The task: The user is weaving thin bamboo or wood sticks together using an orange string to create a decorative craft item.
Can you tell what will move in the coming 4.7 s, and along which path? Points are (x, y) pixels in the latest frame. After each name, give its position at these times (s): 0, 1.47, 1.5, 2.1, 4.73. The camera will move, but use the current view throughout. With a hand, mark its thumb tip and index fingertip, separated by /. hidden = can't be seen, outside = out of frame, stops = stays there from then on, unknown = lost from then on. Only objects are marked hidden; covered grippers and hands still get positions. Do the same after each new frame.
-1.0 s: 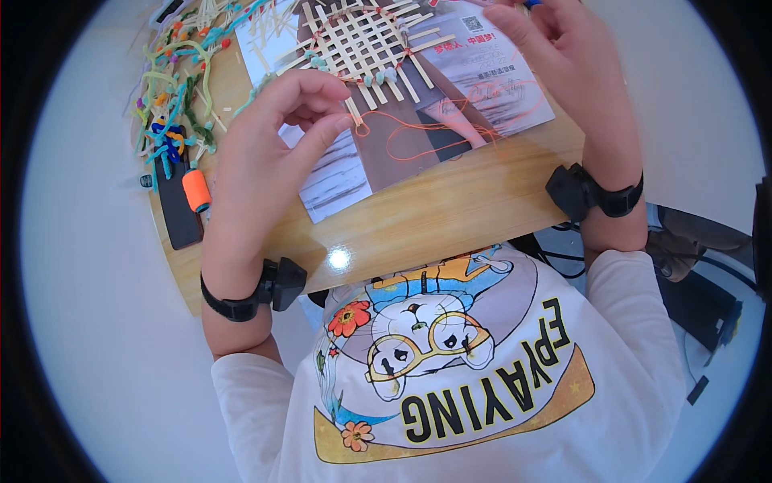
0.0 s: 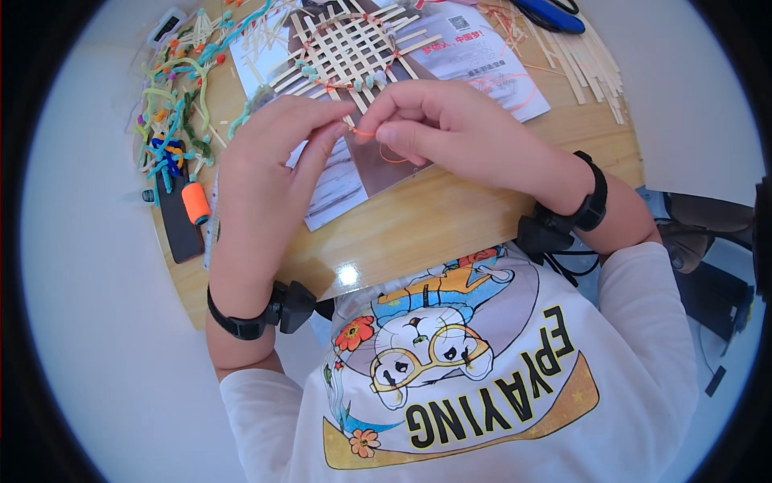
orange string: (384, 139) (394, 157) (382, 160) (364, 182) (506, 143)
left hand: (337, 129)/(339, 110) (182, 215)/(213, 223) (169, 241)/(197, 246) (222, 237)/(224, 238) (91, 385)/(103, 393)
right hand: (383, 140)/(367, 138) outside outside outside unknown

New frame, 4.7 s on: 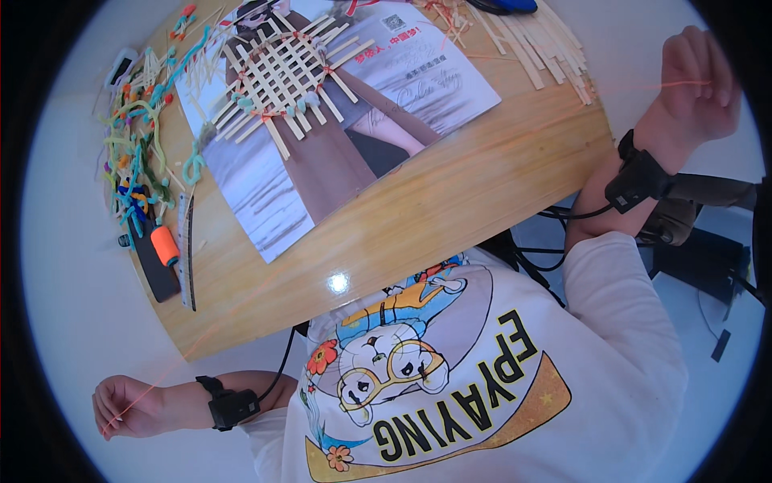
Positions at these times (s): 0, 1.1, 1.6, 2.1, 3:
orange string: (386, 190) (396, 210) (364, 232) (309, 201) (332, 200)
left hand: (101, 427)/(112, 433) (94, 370)/(107, 369) (288, 222)/(275, 216) (276, 168)/(267, 157) (278, 168)/(266, 161)

